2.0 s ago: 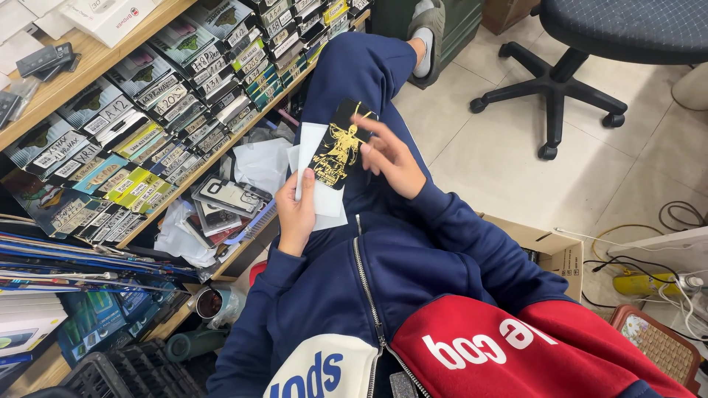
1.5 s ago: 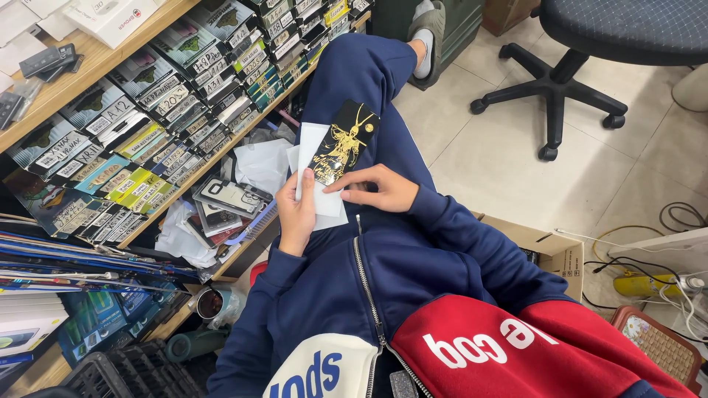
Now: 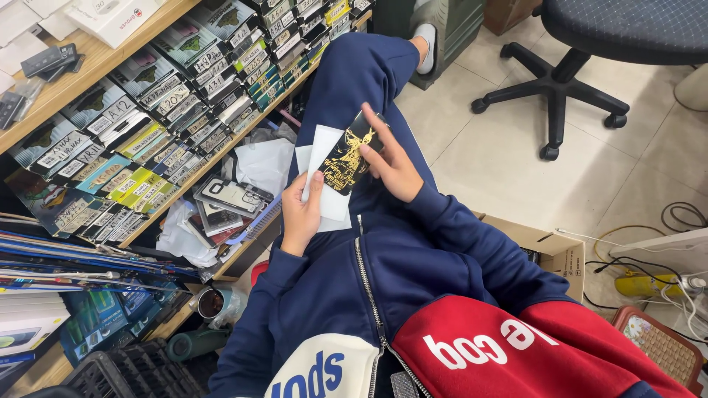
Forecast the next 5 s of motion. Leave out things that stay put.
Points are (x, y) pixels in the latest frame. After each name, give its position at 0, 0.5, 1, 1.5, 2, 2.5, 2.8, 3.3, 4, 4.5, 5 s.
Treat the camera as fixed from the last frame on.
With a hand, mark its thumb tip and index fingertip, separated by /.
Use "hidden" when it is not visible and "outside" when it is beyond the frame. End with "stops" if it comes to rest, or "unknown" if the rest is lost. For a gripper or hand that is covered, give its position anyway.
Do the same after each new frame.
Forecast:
black screen protector with gold warrior print: (350, 154) (346, 141) (342, 143) (341, 142) (353, 147) (357, 150) (357, 152) (355, 146) (350, 144) (342, 142) (348, 137)
white paper sleeve: (326, 177) (317, 169) (316, 170) (315, 170) (322, 174) (326, 176) (327, 176) (324, 172) (320, 170) (314, 167) (321, 167)
left hand: (323, 167)/(329, 198) (310, 168)/(320, 190) (309, 160)/(321, 185) (309, 161)/(322, 184) (317, 169)/(324, 194) (325, 167)/(329, 195) (326, 166)/(330, 195) (321, 167)/(328, 190) (316, 166)/(325, 189) (306, 162)/(319, 185) (314, 167)/(325, 172)
right hand: (362, 149)/(362, 109) (343, 194)/(327, 187) (355, 162)/(342, 137) (353, 166)/(342, 140) (340, 189)/(321, 171) (351, 176)/(337, 148) (351, 173)/(337, 148) (344, 189)/(326, 169) (346, 193)/(328, 181) (350, 169)/(336, 150) (377, 131)/(394, 89)

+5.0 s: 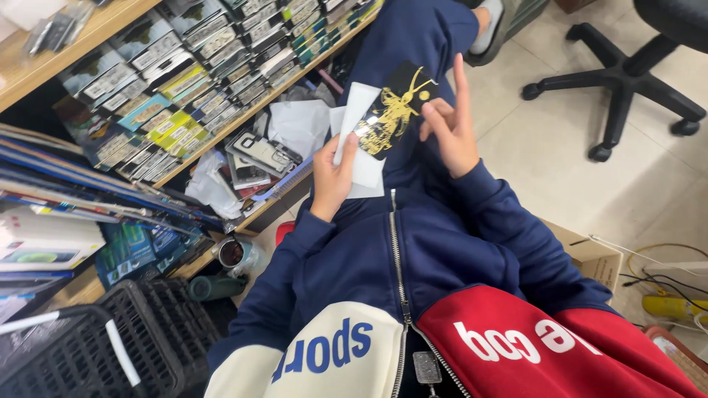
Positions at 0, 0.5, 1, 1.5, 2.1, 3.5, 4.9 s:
black screen protector with gold warrior print: (393, 109) (423, 97) (468, 75) (465, 82) (436, 91) hidden hidden
white paper sleeve: (360, 138) (383, 138) (383, 156) (388, 156) (389, 159) (421, 131) (533, 254)
white paper sleeve: (354, 157) (361, 135) (355, 140) (359, 138) (360, 135) (367, 151) (382, 149)
left hand: (353, 137)/(363, 144) (365, 133)/(379, 130) (373, 147)/(368, 158) (374, 145)/(373, 160) (378, 148)/(380, 150) (363, 140)/(379, 140) (380, 136)/(394, 139)
right hand: (425, 107)/(451, 63) (425, 106)/(426, 113) (469, 87)/(468, 74) (458, 94)/(456, 86) (438, 100)/(431, 109) (444, 110)/(451, 91) (532, 258)/(537, 258)

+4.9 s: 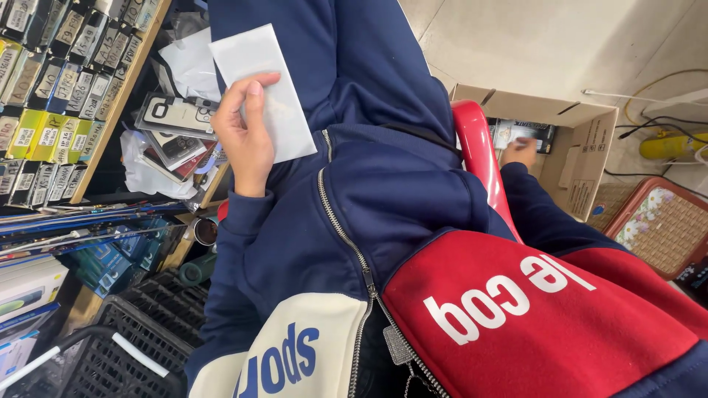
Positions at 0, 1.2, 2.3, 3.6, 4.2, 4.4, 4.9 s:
white paper sleeve: (263, 97) (281, 99) (256, 105) (269, 113) (266, 112) (264, 111) (261, 108)
black screen protector with gold gorilla print: hidden hidden outside (269, 46) (268, 44) (265, 43) (257, 37)
left hand: (251, 82)/(276, 78) (272, 103)/(209, 37) (256, 95)/(264, 111) (258, 101)/(268, 131) (259, 101)/(266, 130) (259, 101)/(266, 130) (255, 97)/(266, 125)
right hand: (513, 141)/(518, 139) (293, 18)/(290, 44) outside (269, 57)/(242, 18) (266, 70)/(234, 37) (252, 103)/(218, 86) (252, 101)/(217, 84)

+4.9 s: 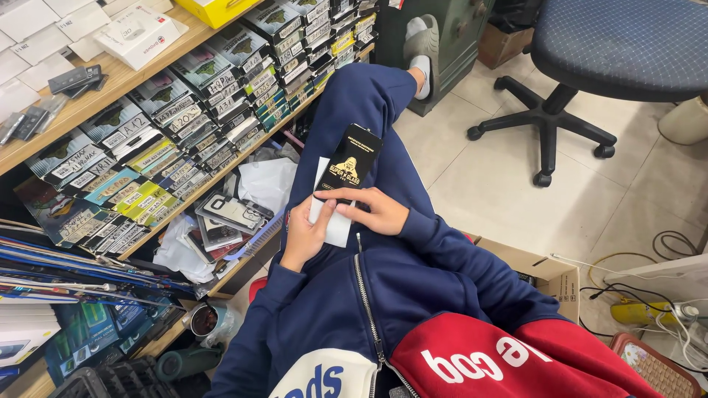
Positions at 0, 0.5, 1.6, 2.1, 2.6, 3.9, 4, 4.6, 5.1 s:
black screen protector with gold gorilla print: (348, 166) (343, 165) (341, 163) (351, 169) (351, 167) (349, 166) (350, 169) (327, 157) (342, 165)
left hand: (332, 199)/(331, 218) (328, 199)/(327, 216) (327, 194)/(328, 211) (334, 200)/(333, 217) (333, 200)/(332, 218) (332, 199)/(333, 216) (332, 200)/(333, 217) (315, 186)/(325, 200) (327, 195)/(328, 213)
right hand: (338, 200)/(318, 186) (355, 177)/(347, 156) (365, 168)/(357, 138) (345, 189)/(326, 177) (338, 201)/(319, 189) (340, 200)/(321, 189) (348, 186)/(331, 168) (341, 204)/(325, 197) (359, 172)/(355, 140)

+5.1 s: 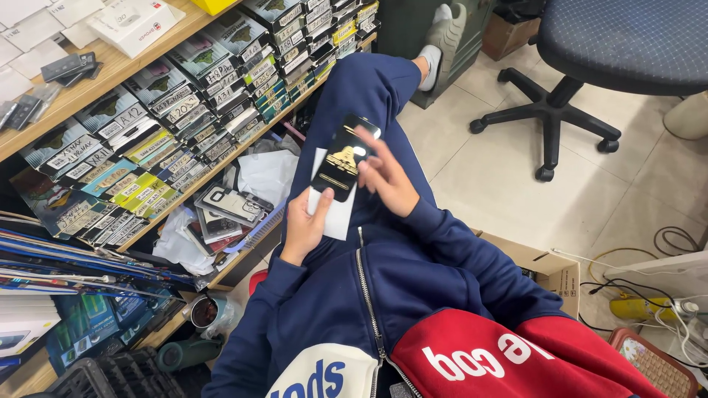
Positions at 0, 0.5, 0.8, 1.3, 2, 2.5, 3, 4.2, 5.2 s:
black screen protector with gold gorilla print: (345, 158) (355, 162) (358, 167) (355, 164) (350, 159) (328, 148) (352, 159) (353, 161) (330, 148)
left hand: (329, 189)/(330, 206) (335, 194)/(331, 215) (343, 193)/(335, 218) (338, 193)/(333, 215) (331, 193)/(332, 207) (315, 183)/(322, 197) (333, 193)/(334, 209) (336, 192)/(335, 210) (316, 183)/(324, 198)
right hand: (363, 165)/(358, 132) (343, 189)/(323, 181) (365, 161)/(361, 128) (357, 171)/(346, 143) (360, 166)/(356, 132) (344, 195)/(326, 184) (346, 184)/(334, 158) (356, 177)/(355, 132) (345, 207)/(329, 195)

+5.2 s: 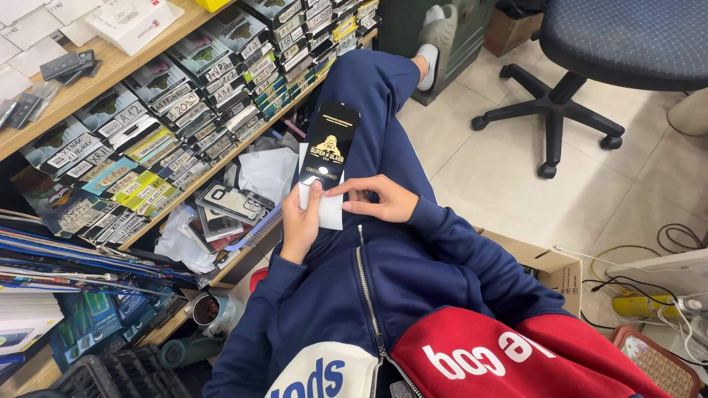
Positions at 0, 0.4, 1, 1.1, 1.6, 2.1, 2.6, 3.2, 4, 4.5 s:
white paper sleeve: (322, 191) (334, 199) (337, 199) (337, 199) (337, 199) (331, 198) (321, 191) (334, 197) (332, 198) (334, 191)
black screen protector with gold gorilla print: (330, 146) (350, 158) (356, 163) (355, 161) (354, 160) (348, 157) (329, 147) (351, 157) (353, 157) (348, 150)
left hand: (315, 181)/(324, 197) (333, 189)/(333, 208) (340, 190)/(336, 212) (339, 191)/(335, 212) (337, 192)/(334, 212) (331, 189)/(331, 207) (317, 177)/(324, 191) (332, 189)/(333, 206) (334, 190)/(334, 206) (332, 184)/(334, 199)
right hand: (344, 205)/(328, 194) (361, 164)/(364, 120) (363, 159)/(364, 120) (356, 166)/(350, 135) (362, 160)/(361, 122) (352, 171)/(339, 147) (345, 187)/(325, 184) (356, 166)/(349, 137) (340, 192)/(322, 176) (358, 167)/(342, 148)

